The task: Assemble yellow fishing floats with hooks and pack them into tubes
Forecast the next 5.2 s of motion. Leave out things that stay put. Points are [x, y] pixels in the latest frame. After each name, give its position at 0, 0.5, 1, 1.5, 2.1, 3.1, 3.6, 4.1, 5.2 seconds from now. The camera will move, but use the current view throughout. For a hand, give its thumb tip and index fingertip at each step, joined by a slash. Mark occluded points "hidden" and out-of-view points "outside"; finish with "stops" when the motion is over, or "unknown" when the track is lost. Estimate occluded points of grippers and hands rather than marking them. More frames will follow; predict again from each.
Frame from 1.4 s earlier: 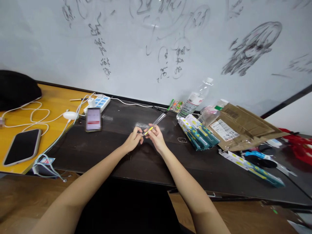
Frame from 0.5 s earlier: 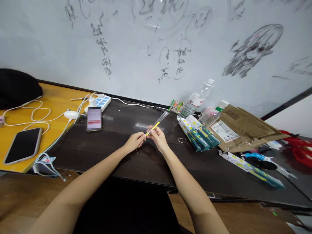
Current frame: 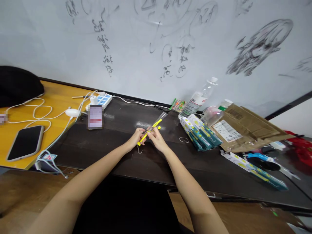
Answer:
clear plastic tube: [156, 123] [173, 116] [174, 115] [174, 115] [170, 117] [162, 119] [158, 123] [156, 125] [142, 128]
yellow fishing float rig: [150, 132] [164, 124] [164, 124] [164, 124] [164, 123] [160, 121] [158, 124] [156, 126] [141, 128]
left hand: [144, 130]/[144, 131] [150, 135]/[152, 140] [150, 135]/[151, 140] [149, 134]/[150, 141] [151, 136]/[149, 140] [150, 136]/[150, 139] [147, 133]/[145, 140] [144, 131]/[142, 138] [131, 122]/[130, 125]
right hand: [148, 133]/[147, 130] [162, 124]/[162, 123] [163, 123]/[162, 123] [163, 123]/[162, 123] [160, 125]/[159, 124] [152, 131]/[152, 130] [148, 132]/[149, 132] [148, 131]/[147, 133] [147, 132]/[144, 135]

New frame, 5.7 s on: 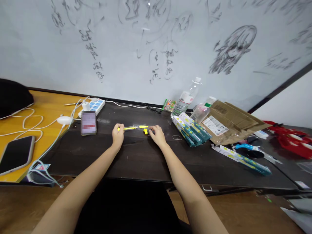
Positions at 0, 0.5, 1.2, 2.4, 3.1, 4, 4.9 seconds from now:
yellow tube plug: [145, 131] [148, 130] [153, 133] [149, 129] [160, 133] [153, 126] [151, 126]
right hand: [150, 131]/[149, 128] [148, 129]/[149, 129] [153, 133]/[152, 132] [148, 130]/[150, 128] [161, 126]/[162, 128] [153, 127]/[157, 127] [152, 127]/[154, 122]

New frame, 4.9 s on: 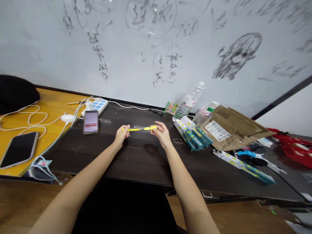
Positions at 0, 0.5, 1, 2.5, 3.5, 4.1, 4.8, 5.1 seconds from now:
left hand: [131, 125]/[129, 130] [131, 125]/[129, 129] [134, 128]/[133, 129] [136, 130]/[136, 131] [135, 129]/[134, 129] stops
right hand: [153, 129]/[156, 124] [155, 126]/[153, 126] [157, 127]/[156, 124] [160, 124]/[161, 131] [157, 127]/[158, 125] [158, 126]/[158, 126] [157, 129]/[158, 125] [157, 129]/[157, 125]

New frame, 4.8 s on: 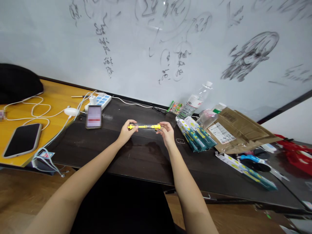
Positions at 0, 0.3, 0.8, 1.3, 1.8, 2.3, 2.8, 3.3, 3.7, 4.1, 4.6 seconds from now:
small yellow cap: [156, 129] [156, 129] [156, 129] [156, 129] [156, 129] [156, 129] [158, 129] [161, 124] stops
left hand: [138, 126]/[136, 123] [139, 128]/[137, 125] [140, 130]/[138, 126] [142, 132]/[140, 128] [141, 131]/[139, 129] stops
right hand: [160, 127]/[161, 124] [160, 127]/[161, 124] [160, 126]/[161, 124] [160, 126]/[161, 124] [159, 127]/[160, 124] [165, 125]/[164, 120] [157, 128]/[157, 128] [161, 125]/[160, 123] [162, 125]/[160, 123] [161, 125]/[160, 126] [163, 124]/[163, 128]

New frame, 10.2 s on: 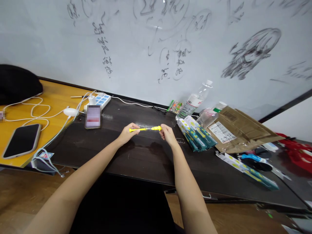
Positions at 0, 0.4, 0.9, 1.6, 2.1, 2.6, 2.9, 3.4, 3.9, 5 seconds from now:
right hand: [161, 124]/[163, 131] [162, 123]/[163, 132] [162, 124]/[162, 129] [162, 124]/[163, 131] [161, 124]/[164, 133] [160, 127]/[159, 125] [158, 128]/[158, 125] [162, 126]/[160, 125] [160, 127]/[162, 128] [158, 127]/[156, 125]

